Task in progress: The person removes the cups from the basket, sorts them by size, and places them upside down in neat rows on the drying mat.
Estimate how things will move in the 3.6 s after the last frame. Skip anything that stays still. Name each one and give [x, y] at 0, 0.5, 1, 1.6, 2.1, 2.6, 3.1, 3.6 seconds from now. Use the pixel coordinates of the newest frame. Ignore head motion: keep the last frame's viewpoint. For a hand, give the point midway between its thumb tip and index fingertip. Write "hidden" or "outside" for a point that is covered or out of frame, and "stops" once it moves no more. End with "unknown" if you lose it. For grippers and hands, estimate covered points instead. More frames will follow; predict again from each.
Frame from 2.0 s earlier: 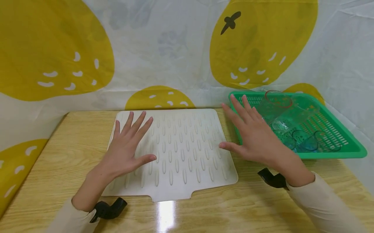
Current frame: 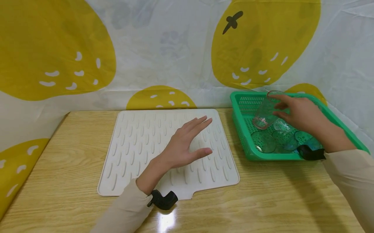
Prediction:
pink transparent cup: [271, 110] [270, 110] [268, 105] [268, 100] [268, 103] [262, 107] [254, 114] [242, 118]
left hand: [215, 133] [225, 130] [231, 117] [243, 117] [245, 117] [244, 118] [236, 123] [226, 125]
right hand: [276, 105] [274, 106] [281, 100] [291, 92] [297, 95] [293, 102] [284, 109] [271, 121]

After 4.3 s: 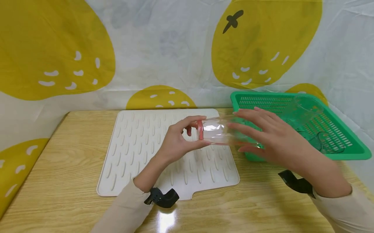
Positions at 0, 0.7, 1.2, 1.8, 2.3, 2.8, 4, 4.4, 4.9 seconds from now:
pink transparent cup: [225, 130] [214, 134] [207, 131] [198, 128] [194, 123] [186, 113] [159, 101] [148, 100] [144, 98]
left hand: [212, 131] [202, 134] [194, 127] [158, 133] [125, 144] [114, 156] [110, 181] stops
right hand: [238, 138] [223, 142] [216, 139] [209, 135] [204, 126] [194, 118] [165, 105] [154, 103] [149, 99]

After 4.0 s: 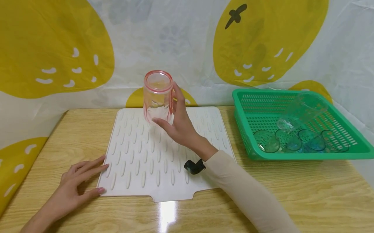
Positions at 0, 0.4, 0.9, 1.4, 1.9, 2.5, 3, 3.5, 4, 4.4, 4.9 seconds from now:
pink transparent cup: [158, 98] [147, 97] [143, 95] [138, 100] [133, 104] [132, 106] stops
right hand: [165, 102] [154, 100] [148, 97] [143, 100] [138, 104] [136, 106] [136, 106] [136, 107] [139, 105] [149, 100] [167, 103]

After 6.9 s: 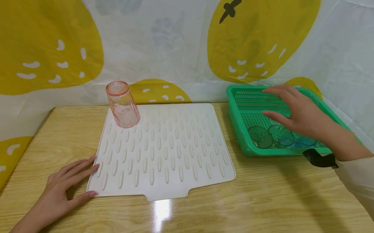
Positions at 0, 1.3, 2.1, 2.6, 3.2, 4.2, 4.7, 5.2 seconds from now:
tall clear cup: hidden [292, 110] [292, 109] [296, 98] [294, 96] [259, 101] [229, 113] [200, 129]
left hand: [100, 182] [101, 181] [100, 181] [100, 182] [101, 180] [119, 162] [143, 152] [159, 146]
right hand: [270, 104] [297, 101] [295, 105] [305, 97] [310, 95] [283, 101] [255, 113] [227, 132]

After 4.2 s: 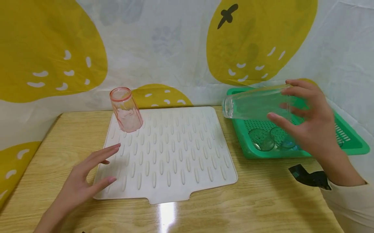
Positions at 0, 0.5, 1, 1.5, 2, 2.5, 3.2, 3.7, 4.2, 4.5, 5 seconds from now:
tall clear cup: [258, 104] [228, 116] [200, 132] [194, 140] [187, 145] [183, 147] [179, 149] [179, 153] [179, 156] [180, 146] [187, 127]
left hand: [122, 165] [145, 155] [161, 149] [163, 151] [165, 152] [163, 155] [164, 151] [171, 153] [173, 156] [160, 149] [128, 156]
right hand: [282, 103] [254, 115] [226, 135] [221, 140] [213, 143] [207, 146] [188, 162] [181, 165] [181, 165] [184, 152] [195, 133]

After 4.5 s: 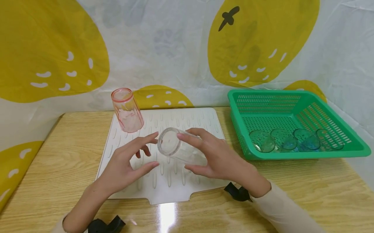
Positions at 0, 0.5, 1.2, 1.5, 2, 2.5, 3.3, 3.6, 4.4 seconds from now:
tall clear cup: [181, 146] [188, 128] [194, 104] [193, 95] [189, 96] [190, 99] [190, 107] stops
left hand: [161, 150] [129, 156] [110, 165] [108, 172] [107, 180] stops
right hand: [185, 153] [196, 134] [202, 102] [202, 93] [198, 93] [197, 96] [197, 103] stops

